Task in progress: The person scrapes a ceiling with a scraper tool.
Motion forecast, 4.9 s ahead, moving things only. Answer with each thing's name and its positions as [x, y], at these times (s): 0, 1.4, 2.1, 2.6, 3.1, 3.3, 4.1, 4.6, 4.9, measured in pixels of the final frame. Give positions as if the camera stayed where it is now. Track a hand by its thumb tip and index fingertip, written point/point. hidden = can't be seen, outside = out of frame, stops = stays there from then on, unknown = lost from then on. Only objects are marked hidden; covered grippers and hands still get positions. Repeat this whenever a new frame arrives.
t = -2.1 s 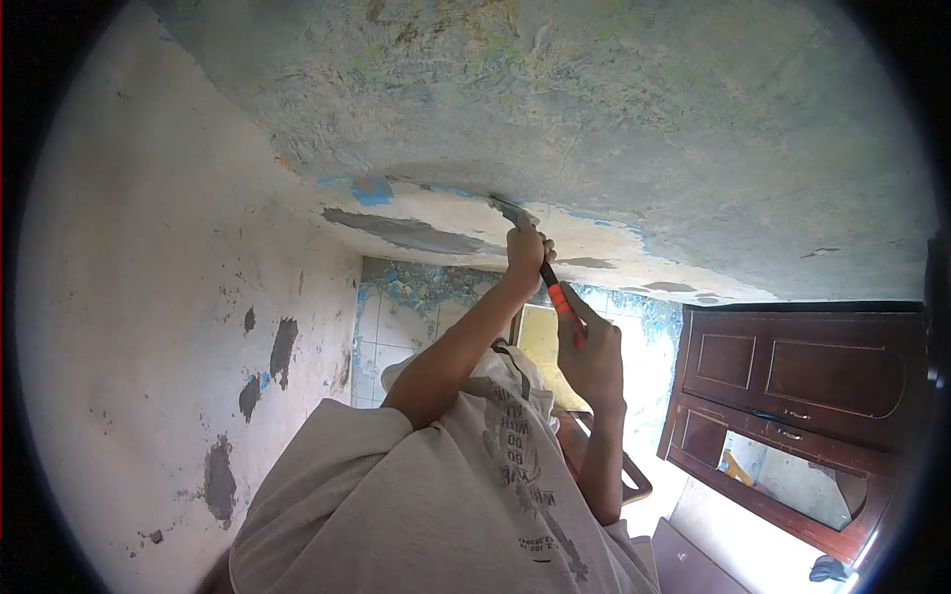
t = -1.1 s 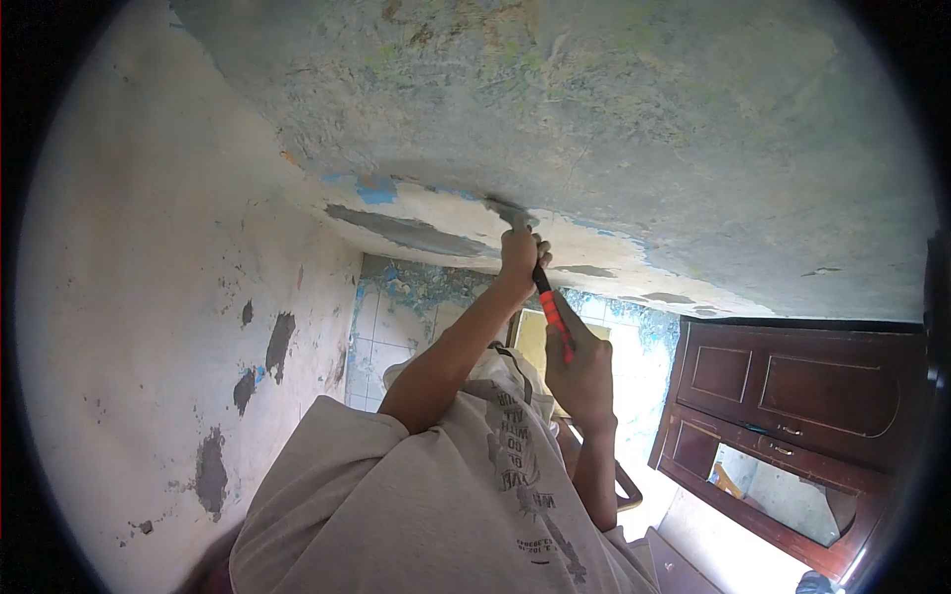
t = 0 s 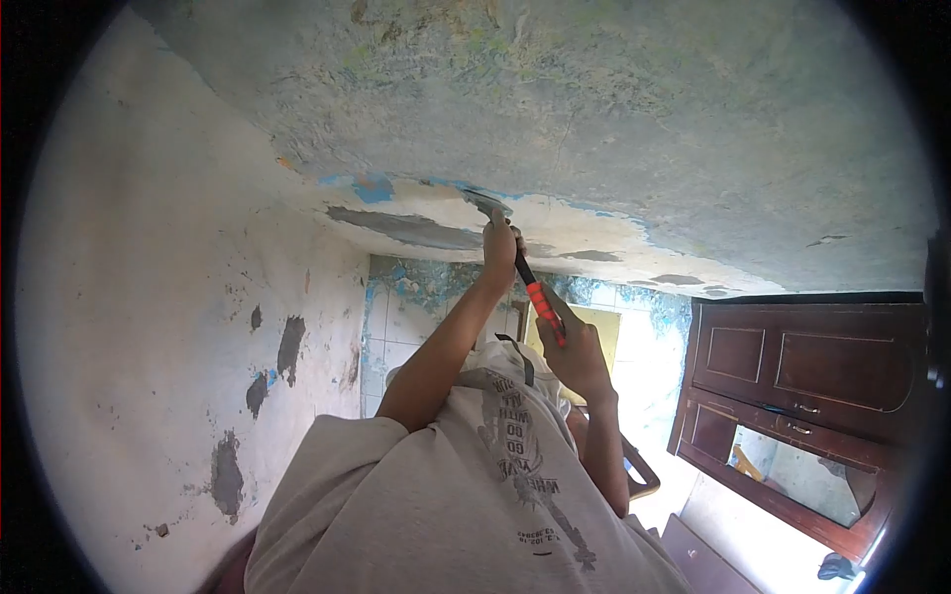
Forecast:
scraper with orange and black handle: [523, 267] [499, 366] [438, 281] [410, 273] [414, 254] [414, 254] [399, 247] [423, 249] [411, 255]
left hand: [497, 208]/[511, 223] [436, 410]/[432, 400] [392, 333]/[389, 324] [380, 312]/[376, 310] [385, 296]/[380, 295] [386, 296]/[382, 294] [373, 281]/[364, 286] [387, 288]/[376, 294] [382, 295]/[373, 302]
right hand: [542, 322]/[548, 286] [570, 334]/[546, 314] [509, 234]/[481, 223] [463, 228]/[437, 238] [467, 212]/[439, 221] [466, 212]/[438, 221] [463, 206]/[433, 212] [477, 209]/[448, 219] [464, 209]/[436, 222]

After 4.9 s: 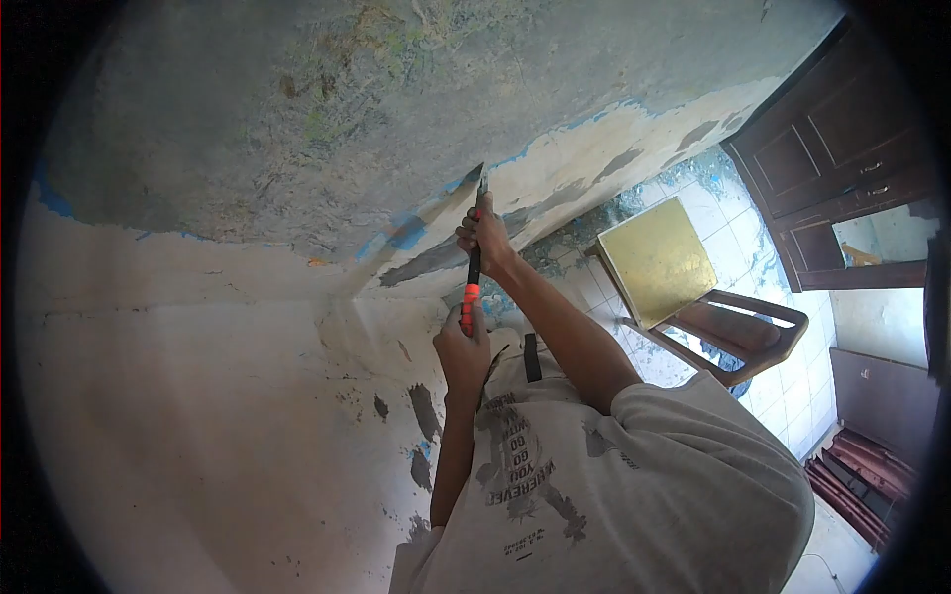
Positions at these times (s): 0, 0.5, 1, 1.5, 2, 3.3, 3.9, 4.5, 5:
left hand: [475, 303]/[471, 316] [476, 301]/[472, 313] [482, 289]/[476, 301] [479, 294]/[474, 304] [473, 299]/[471, 309] [460, 305]/[456, 311] [468, 297]/[463, 305] [460, 307]/[456, 314] [484, 319]/[497, 326]

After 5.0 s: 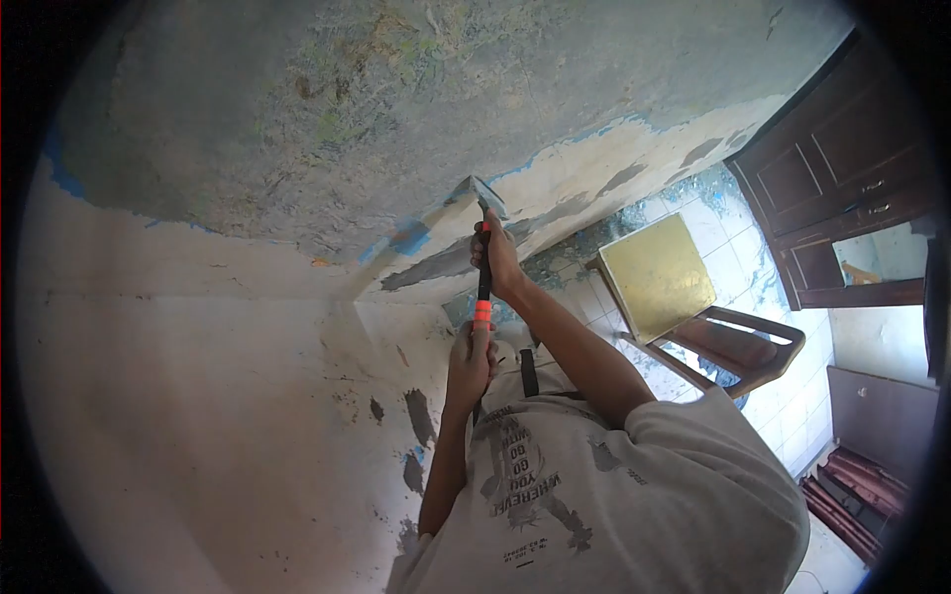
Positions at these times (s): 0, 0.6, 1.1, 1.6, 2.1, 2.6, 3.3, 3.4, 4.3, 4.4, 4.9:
scraper with orange and black handle: [484, 272] [598, 345] [568, 270] [609, 218] [604, 214] [593, 203] stops
left hand: [483, 325]/[495, 333] [559, 274]/[582, 293] [533, 217]/[554, 230] [552, 188]/[578, 190] [544, 192]/[568, 198] [529, 186]/[555, 191] stops
right hand: [491, 212]/[477, 232] [583, 276]/[575, 300] [604, 326]/[599, 298] [659, 252]/[645, 227] [643, 228]/[631, 212] [631, 218]/[618, 202] stops

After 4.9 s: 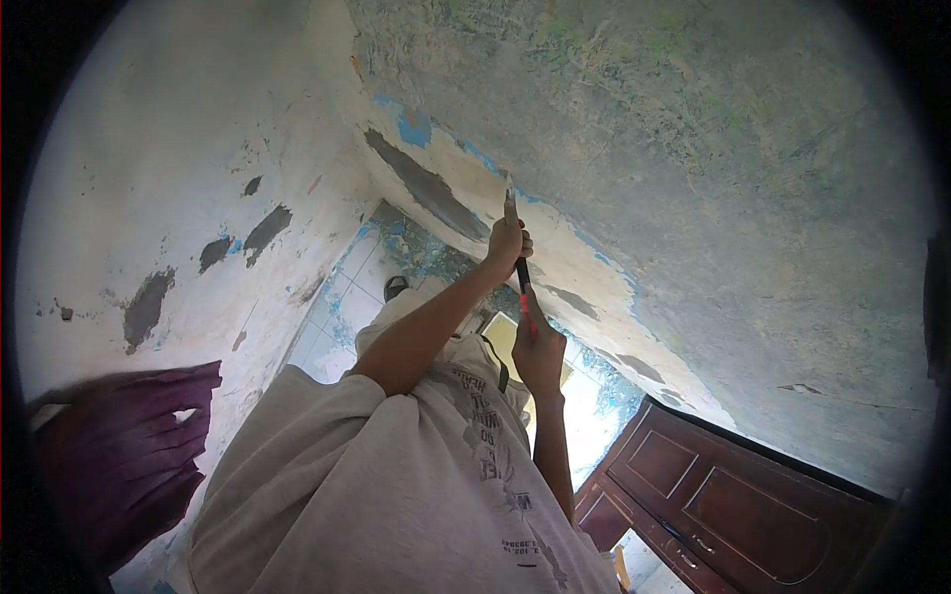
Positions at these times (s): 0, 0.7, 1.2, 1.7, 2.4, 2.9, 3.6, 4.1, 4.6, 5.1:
scraper with orange and black handle: [522, 267] [517, 267] [527, 274] [508, 254] [517, 263] [515, 259] [516, 270] [505, 262] [507, 277] [507, 280]
left hand: [511, 203]/[521, 231] [506, 199]/[515, 227] [512, 203]/[520, 230] [492, 187]/[503, 214] [506, 196]/[513, 226] [509, 203]/[517, 226] [517, 203]/[528, 229] [510, 197]/[518, 222] [512, 213]/[516, 236] [514, 217]/[515, 240]
right hand: [528, 321]/[535, 290] [522, 320]/[529, 292] [529, 325]/[537, 295] [518, 303]/[524, 275] [517, 318]/[525, 287] [519, 312]/[528, 286] [511, 314]/[525, 293] [504, 307]/[520, 288] [502, 325]/[515, 310] [499, 317]/[513, 306]

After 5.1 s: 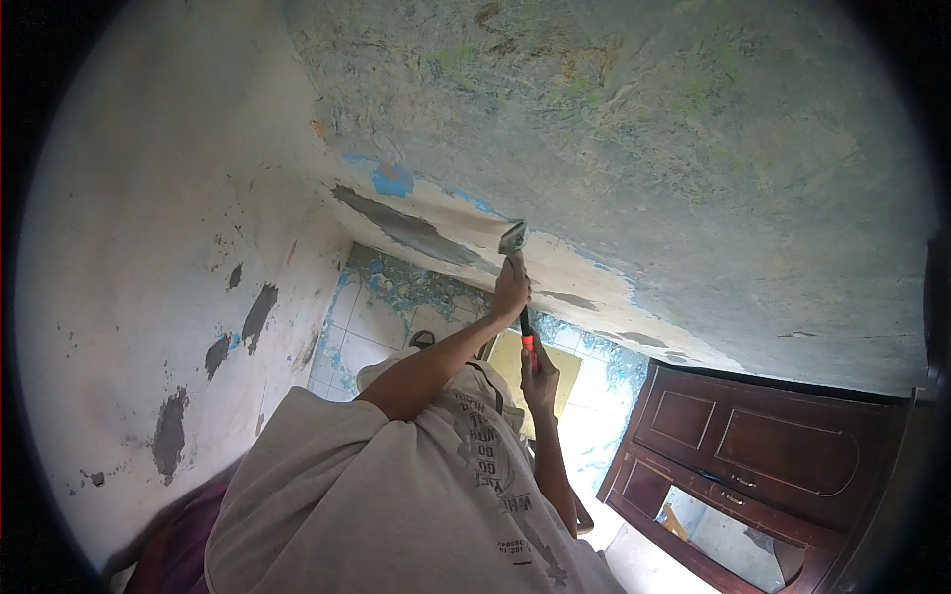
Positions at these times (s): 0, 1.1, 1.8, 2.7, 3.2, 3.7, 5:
scraper with orange and black handle: [523, 312] [529, 306] [526, 300] [507, 287] [518, 296] [511, 287] [501, 277]
left hand: [515, 251]/[519, 271] [516, 244]/[523, 266] [510, 239]/[519, 261] [484, 227]/[497, 249] [503, 237]/[511, 260] [489, 229]/[500, 251] [479, 224]/[493, 246]
right hand: [526, 349]/[534, 333] [531, 345]/[543, 324] [532, 338]/[542, 318] [522, 327]/[530, 306] [528, 336]/[536, 318] [523, 329]/[530, 310] [516, 317]/[524, 301]

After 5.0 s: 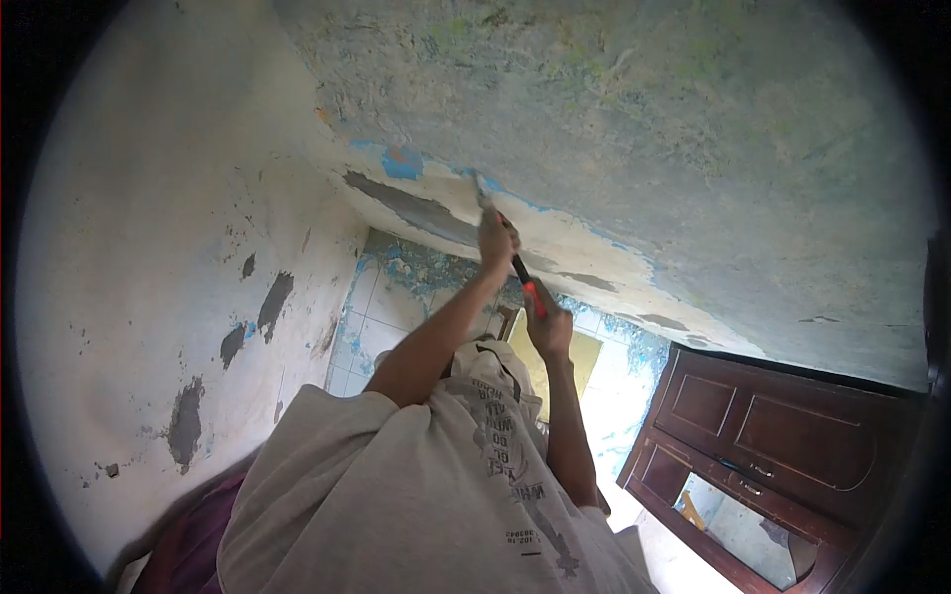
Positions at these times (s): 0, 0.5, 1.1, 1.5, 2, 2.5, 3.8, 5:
scraper with orange and black handle: [514, 257] [539, 268] [516, 307] [512, 272] [470, 254] [474, 248] [481, 262] [469, 254]
left hand: [491, 203]/[506, 225] [543, 230]/[542, 238] [486, 342]/[486, 346] [473, 309]/[467, 304] [432, 285]/[427, 278] [440, 275]/[435, 267] [448, 293]/[442, 285] [442, 287]/[431, 283]
right hand: [531, 298]/[539, 282] [544, 285]/[532, 288] [562, 270]/[539, 270] [567, 239]/[540, 236] [529, 227]/[500, 219] [536, 223]/[506, 222] [536, 227]/[506, 230] [526, 221]/[496, 226]

